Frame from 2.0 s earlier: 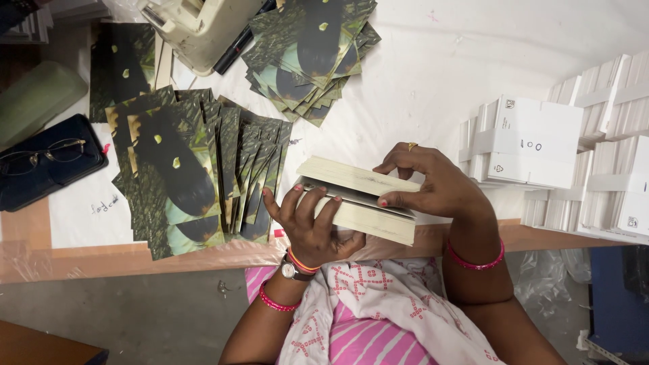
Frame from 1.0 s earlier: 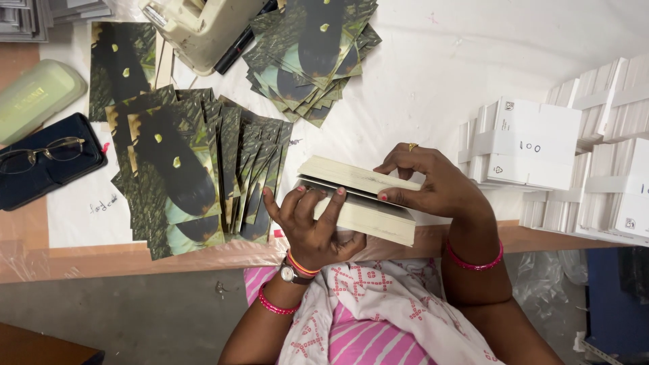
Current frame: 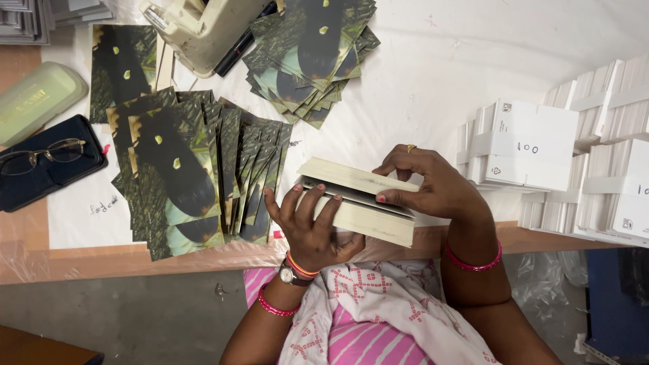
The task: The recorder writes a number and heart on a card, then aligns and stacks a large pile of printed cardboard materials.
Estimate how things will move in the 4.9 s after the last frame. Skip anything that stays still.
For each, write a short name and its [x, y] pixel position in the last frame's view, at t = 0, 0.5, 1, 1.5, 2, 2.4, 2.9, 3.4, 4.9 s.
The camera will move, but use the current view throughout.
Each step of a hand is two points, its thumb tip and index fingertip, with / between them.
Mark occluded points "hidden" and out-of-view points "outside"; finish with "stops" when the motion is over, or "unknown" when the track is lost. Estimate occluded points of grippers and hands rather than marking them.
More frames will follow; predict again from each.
right hand: [378, 202]/[379, 177] [379, 201]/[378, 178] [378, 199]/[378, 177] [378, 198]/[378, 177] [378, 202]/[377, 178] [379, 195]/[377, 175] [379, 197]/[377, 176] [377, 195]/[376, 177] [378, 189]/[377, 174]

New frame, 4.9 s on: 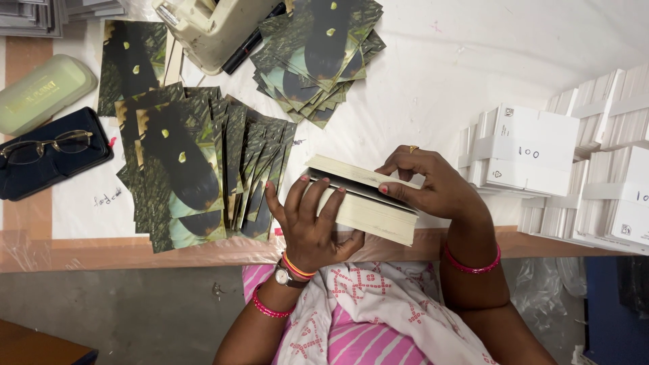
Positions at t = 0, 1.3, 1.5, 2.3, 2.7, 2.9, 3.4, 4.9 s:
left hand: [363, 225]/[342, 190] [363, 222]/[345, 178] [363, 222]/[342, 185] [362, 223]/[342, 186] [364, 222]/[344, 178] [364, 223]/[343, 181] [362, 222]/[340, 185] [363, 223]/[346, 175]

